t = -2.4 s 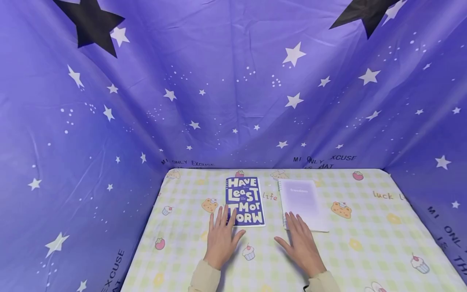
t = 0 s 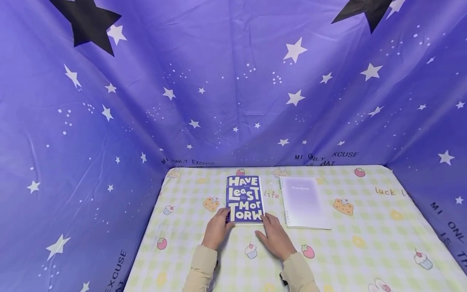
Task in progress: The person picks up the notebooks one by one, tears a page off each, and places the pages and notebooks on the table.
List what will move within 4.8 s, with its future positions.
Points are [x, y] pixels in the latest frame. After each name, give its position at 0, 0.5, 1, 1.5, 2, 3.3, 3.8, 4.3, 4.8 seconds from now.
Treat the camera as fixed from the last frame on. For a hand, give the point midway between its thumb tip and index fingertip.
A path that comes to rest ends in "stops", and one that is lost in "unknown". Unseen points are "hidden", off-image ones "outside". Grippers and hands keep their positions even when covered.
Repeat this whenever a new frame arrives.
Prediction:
blue spiral notebook with white lettering: [244, 200] [244, 199] [244, 199] [243, 200] [241, 200] [235, 200] [230, 201] stops
left hand: [238, 216] [237, 217] [238, 217] [236, 217] [234, 218] [217, 201] [209, 204] [198, 216] [198, 222]
right hand: [265, 224] [266, 210] [264, 205] [256, 205] [249, 203] [225, 211] [223, 220] [225, 229] [225, 230]

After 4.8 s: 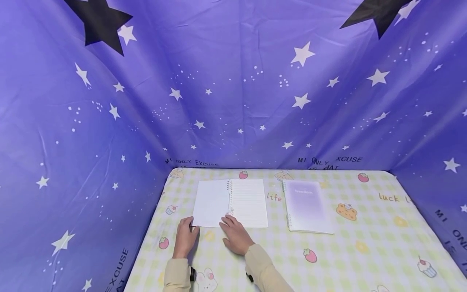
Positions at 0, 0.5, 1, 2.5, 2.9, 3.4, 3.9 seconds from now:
left hand: [201, 223] [202, 222] [206, 216] [237, 219] stops
right hand: [228, 232] [228, 233] [228, 226] [262, 201] [265, 196] [263, 199] [261, 201]

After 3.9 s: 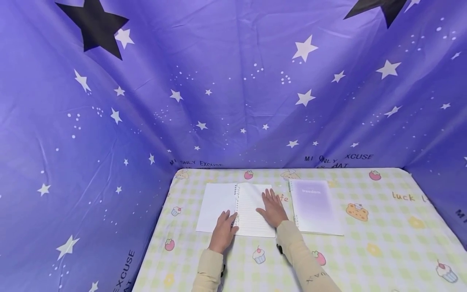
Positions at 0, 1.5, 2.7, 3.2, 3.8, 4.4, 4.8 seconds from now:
right hand: [267, 201] [263, 203] [261, 198] [265, 196] [264, 196] [269, 189] [265, 186]

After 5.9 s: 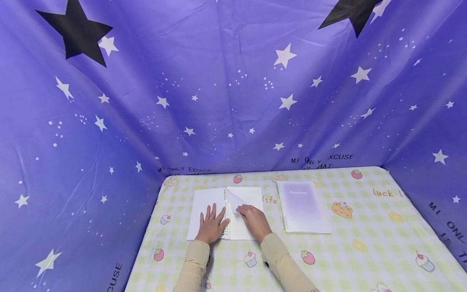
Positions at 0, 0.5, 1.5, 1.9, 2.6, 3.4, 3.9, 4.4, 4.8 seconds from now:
white lined notebook page: [242, 213] [242, 213] [240, 214] [240, 214] [240, 214] [238, 219] [236, 217] [238, 220] [238, 227]
left hand: [232, 215] [231, 209] [231, 205] [230, 205] [230, 205] [228, 205] [227, 208] [229, 214] [228, 215]
right hand: [244, 212] [245, 214] [244, 215] [244, 215] [244, 218] [250, 228] [250, 225] [252, 220] [252, 227]

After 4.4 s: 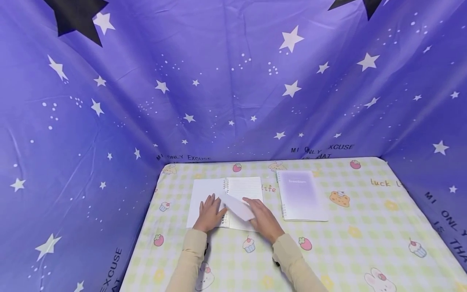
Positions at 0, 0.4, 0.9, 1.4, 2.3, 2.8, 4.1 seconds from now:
white lined notebook page: [238, 209] [238, 216] [238, 221] [238, 227] [235, 232] [236, 232] [235, 248]
right hand: [252, 209] [252, 216] [253, 222] [249, 235] [247, 240] [248, 238] [250, 261]

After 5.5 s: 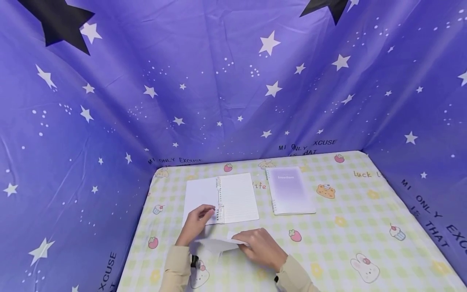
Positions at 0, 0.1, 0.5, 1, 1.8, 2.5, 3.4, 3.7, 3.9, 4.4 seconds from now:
white lined notebook page: [220, 246] [222, 239] [225, 234] [235, 251] [240, 259] stops
left hand: [219, 210] [217, 212] [214, 226] [215, 223] [228, 235] [226, 236] [199, 215] [194, 213] stops
right hand: [240, 244] [240, 240] [241, 233] [247, 235] [256, 232] [257, 231] [243, 219] [236, 215] [230, 215] [223, 214]

